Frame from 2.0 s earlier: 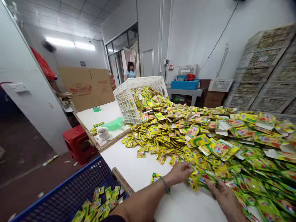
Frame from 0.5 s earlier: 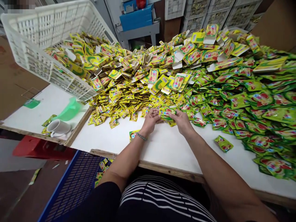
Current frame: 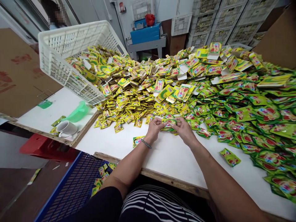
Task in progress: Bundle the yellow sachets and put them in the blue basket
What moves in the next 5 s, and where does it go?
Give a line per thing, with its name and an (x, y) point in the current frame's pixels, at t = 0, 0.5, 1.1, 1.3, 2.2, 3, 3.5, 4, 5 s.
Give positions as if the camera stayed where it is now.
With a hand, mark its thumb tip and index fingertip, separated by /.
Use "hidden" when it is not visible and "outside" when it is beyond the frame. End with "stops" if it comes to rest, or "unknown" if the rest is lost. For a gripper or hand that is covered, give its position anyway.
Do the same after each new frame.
small yellow-green printed carton: (164, 94) (162, 94) (158, 105) (166, 124) (167, 126) (168, 129) (168, 122) (167, 126) (164, 126)
green and yellow sachet bundle: (170, 123) (171, 124) (168, 129) (181, 121) (183, 120) (174, 121) hidden hidden hidden
left hand: (170, 123)/(162, 122) (166, 103)/(161, 98) (155, 108)/(160, 104) (160, 124)/(167, 119) (171, 126)/(169, 121) (173, 126)/(171, 122) (167, 116)/(164, 113) (171, 121)/(167, 116) (166, 118)/(165, 116)
right hand: (169, 123)/(170, 119) (168, 125)/(168, 123) (168, 129)/(167, 126) (178, 120)/(178, 117) (180, 119)/(180, 116) (174, 121)/(174, 120) (177, 117)/(178, 114) (174, 120)/(171, 117) (170, 123)/(167, 120)

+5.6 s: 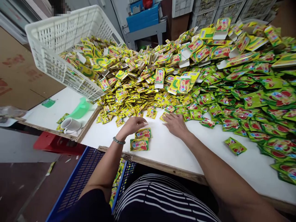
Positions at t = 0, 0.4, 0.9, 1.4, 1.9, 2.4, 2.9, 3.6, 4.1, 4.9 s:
small yellow-green printed carton: (185, 85) (185, 85) (185, 85) (185, 85) (185, 85) (183, 80) (178, 94) (170, 119) (170, 120) (167, 116)
green and yellow sachet bundle: (166, 117) (177, 111) (193, 104) (186, 107) (186, 105) (172, 118) (195, 100) (179, 109) (175, 111) hidden
left hand: (148, 124)/(147, 124) (155, 113)/(149, 111) (174, 105)/(169, 104) (173, 109)/(167, 107) (187, 103)/(177, 101) (190, 84)/(179, 78) unknown

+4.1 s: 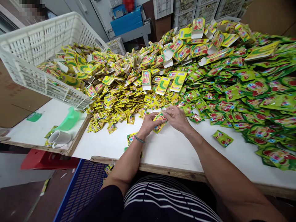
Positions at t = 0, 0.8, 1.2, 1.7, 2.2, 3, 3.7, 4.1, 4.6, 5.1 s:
small yellow-green printed carton: (160, 123) (156, 119) (156, 121) (157, 122) (153, 123) (136, 141) (126, 139) stops
small green sachet: hidden hidden hidden hidden hidden (172, 116) (165, 115) (173, 116) (170, 119) (165, 112)
left hand: (167, 121)/(164, 116) (160, 115)/(156, 107) (159, 114)/(152, 109) (159, 114)/(154, 111) (157, 113)/(153, 109) (137, 144)/(138, 133) (166, 106)/(161, 112) (164, 115)/(157, 117) (159, 113)/(156, 113) (163, 118)/(158, 113)
right hand: (164, 112)/(162, 114) (160, 113)/(158, 115) (160, 113)/(159, 114) (161, 113)/(160, 113) (159, 116)/(156, 113) (176, 118)/(175, 111) (171, 117)/(165, 115) (174, 118)/(172, 111) (171, 123)/(170, 116) (166, 112)/(172, 111)

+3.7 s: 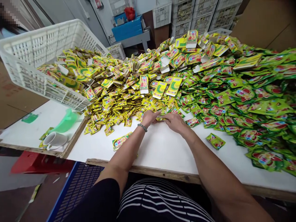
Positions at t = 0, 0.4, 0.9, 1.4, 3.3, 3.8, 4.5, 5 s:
small yellow-green printed carton: (160, 90) (160, 90) (160, 90) (160, 90) (156, 118) (156, 120) (156, 123) (155, 123)
small green sachet: (162, 118) (170, 119) (167, 122) (162, 115) (169, 111) (168, 112) (166, 113) hidden
small yellow sachet: hidden (158, 121) (155, 119) (155, 119) (167, 109) (166, 110) (165, 111) hidden
left hand: (163, 110)/(157, 115) (161, 118)/(154, 120) (155, 116)/(153, 116) (159, 121)/(154, 117) (156, 115)/(153, 112) (157, 116)/(156, 116) (160, 121)/(157, 116) (159, 119)/(157, 114)
right hand: (167, 120)/(162, 118) (170, 121)/(169, 115) (168, 126)/(166, 119) (162, 115)/(168, 114) (164, 110)/(165, 110) unknown

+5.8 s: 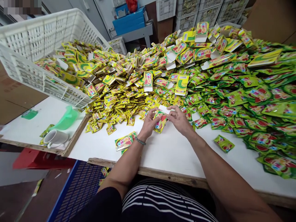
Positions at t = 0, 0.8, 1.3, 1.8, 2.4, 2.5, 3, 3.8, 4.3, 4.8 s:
small yellow-green printed carton: (124, 150) (124, 150) (124, 150) (124, 150) (124, 150) (124, 150) (131, 164) (82, 202) hidden hidden
small yellow-green printed carton: hidden hidden hidden (132, 143) (132, 143) (132, 143) (132, 156) (83, 195) hidden hidden
small yellow-green printed carton: (125, 141) (125, 141) (125, 141) (125, 141) (125, 141) (125, 141) (129, 157) (80, 193) hidden hidden
small yellow-green printed carton: (160, 121) (162, 125) (161, 125) (158, 126) (131, 141) (132, 141) (133, 153) (83, 188) hidden hidden
small green sachet: hidden hidden hidden hidden hidden hidden hidden (189, 128) (182, 128) (176, 124)
left hand: (163, 115)/(159, 111) (165, 118)/(158, 112) (164, 118)/(162, 112) (161, 114)/(158, 112) (131, 148)/(130, 140) (130, 147)/(127, 140) (134, 167)/(134, 152) (92, 172)/(89, 161) (151, 106)/(147, 106) (162, 110)/(155, 112)
right hand: (164, 115)/(164, 115) (164, 115)/(164, 114) (166, 114)/(165, 114) (164, 117)/(161, 115) (171, 113)/(168, 115) (171, 114)/(169, 115) (173, 114)/(172, 114) (186, 121)/(189, 120) (180, 130)/(182, 127) unknown

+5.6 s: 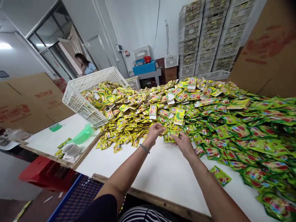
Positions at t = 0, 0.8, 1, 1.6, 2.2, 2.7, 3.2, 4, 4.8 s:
small yellow-green printed carton: (179, 117) (180, 116) (173, 133) (151, 145) (155, 152) (155, 149) (155, 148) (148, 147) (150, 153)
small green sachet: (171, 136) (180, 141) (185, 140) (165, 140) (162, 142) (162, 142) hidden hidden hidden
small yellow sachet: (173, 133) (180, 138) (184, 137) (164, 138) (161, 141) (161, 141) hidden hidden hidden
left hand: (168, 127)/(163, 127) (179, 119)/(180, 117) (172, 133)/(170, 130) (154, 142)/(155, 142) (161, 148)/(162, 144) (162, 151)/(163, 145) (162, 149)/(162, 146) (152, 142)/(151, 138) (152, 143)/(153, 141)
right hand: (169, 135)/(171, 135) (180, 141)/(179, 139) (184, 138)/(184, 137) (163, 138)/(165, 139) (161, 141)/(163, 142) (162, 140)/(165, 140) (160, 140)/(160, 141) (156, 144)/(157, 140) (154, 149)/(157, 143)

